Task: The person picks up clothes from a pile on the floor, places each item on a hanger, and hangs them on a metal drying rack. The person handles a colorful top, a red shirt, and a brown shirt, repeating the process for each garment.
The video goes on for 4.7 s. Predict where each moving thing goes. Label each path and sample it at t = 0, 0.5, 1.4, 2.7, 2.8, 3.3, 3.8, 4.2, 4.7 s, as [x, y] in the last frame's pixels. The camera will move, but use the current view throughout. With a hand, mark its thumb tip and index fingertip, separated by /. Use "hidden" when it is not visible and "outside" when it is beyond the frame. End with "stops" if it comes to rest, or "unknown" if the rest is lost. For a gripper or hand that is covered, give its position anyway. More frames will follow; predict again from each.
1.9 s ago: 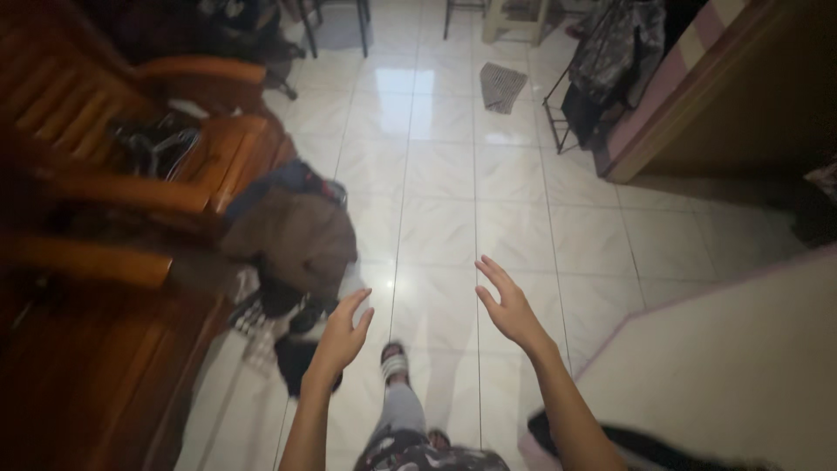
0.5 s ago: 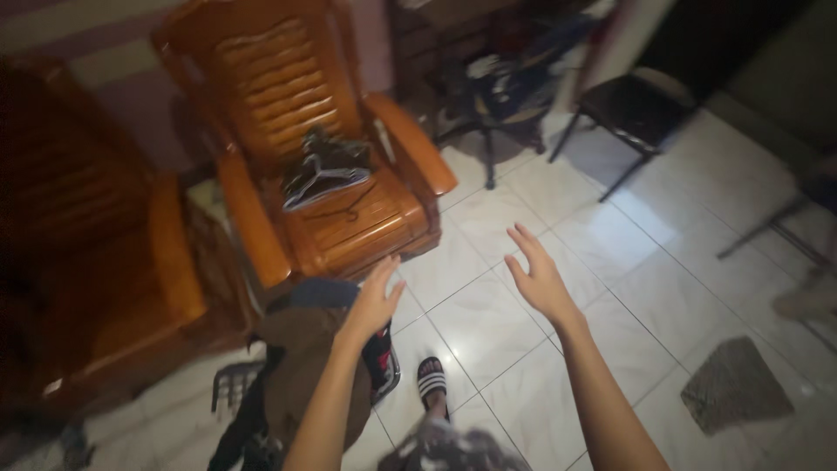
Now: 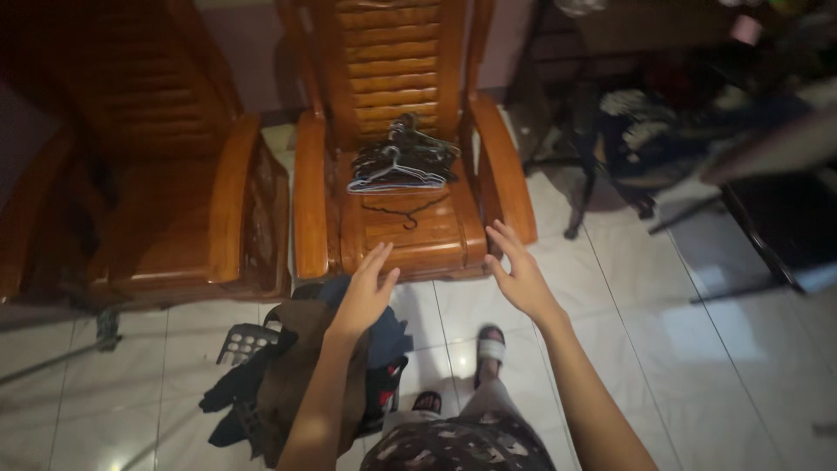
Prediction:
lilac wire hanger: [395, 177] [395, 177] [389, 189] [261, 210] [233, 252] outside outside outside [63, 411]
left hand: [397, 271]/[389, 244] [392, 180]/[379, 164] [380, 186]/[373, 178] [236, 231]/[207, 217] [207, 276]/[179, 268] outside outside outside outside
right hand: [489, 256]/[490, 226] [459, 155]/[453, 136] [402, 187]/[400, 180] [271, 179]/[261, 182] [236, 218]/[225, 221] outside outside outside outside

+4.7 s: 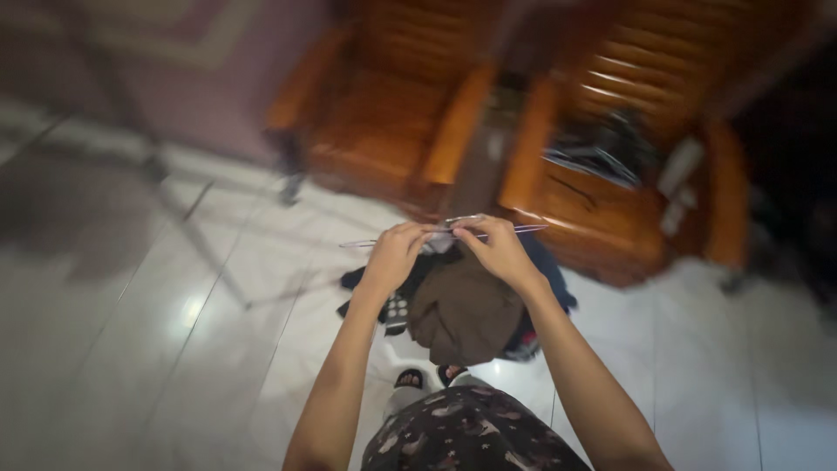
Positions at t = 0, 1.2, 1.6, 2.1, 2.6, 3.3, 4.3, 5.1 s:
lilac wire hanger: [442, 234] [586, 269] [594, 270] [565, 257] [549, 252] [531, 281] [562, 302] [600, 292]
brown shirt: [464, 309] [494, 296] [511, 294] [537, 314] [512, 323] [500, 326] [517, 323] [528, 325]
left hand: [428, 235]/[431, 229] [535, 293]/[535, 282] [552, 277]/[556, 271] [568, 271]/[581, 271] [527, 267]/[542, 262] [547, 292]/[566, 297] [524, 282]/[511, 292] [482, 278]/[485, 262]
right hand: [459, 233]/[455, 224] [598, 270]/[598, 268] [606, 269]/[607, 268] [577, 255]/[569, 260] [552, 269]/[549, 273] [533, 294]/[524, 298] [528, 305]/[533, 291] [599, 315]/[592, 299]

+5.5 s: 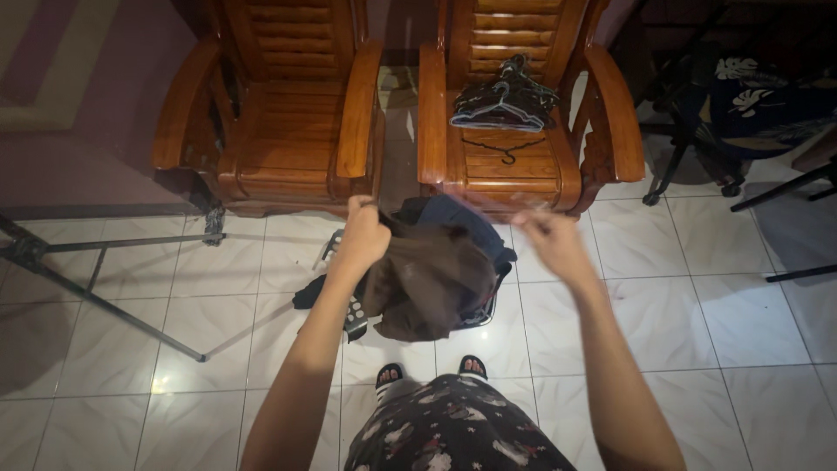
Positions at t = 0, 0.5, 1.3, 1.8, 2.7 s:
lilac wire hanger: [523, 217] [485, 234] [423, 231] [424, 242] [416, 214]
brown shirt: [425, 277] [416, 283] [391, 245] [391, 250] [379, 263]
left hand: [376, 224]/[378, 212] [411, 220]/[408, 216] [424, 221]/[426, 211] [437, 238]/[436, 219] [407, 197]/[408, 192]
right hand: [517, 218]/[512, 214] [499, 213]/[492, 221] [455, 217]/[448, 218] [440, 221]/[435, 227] [412, 251]/[420, 233]

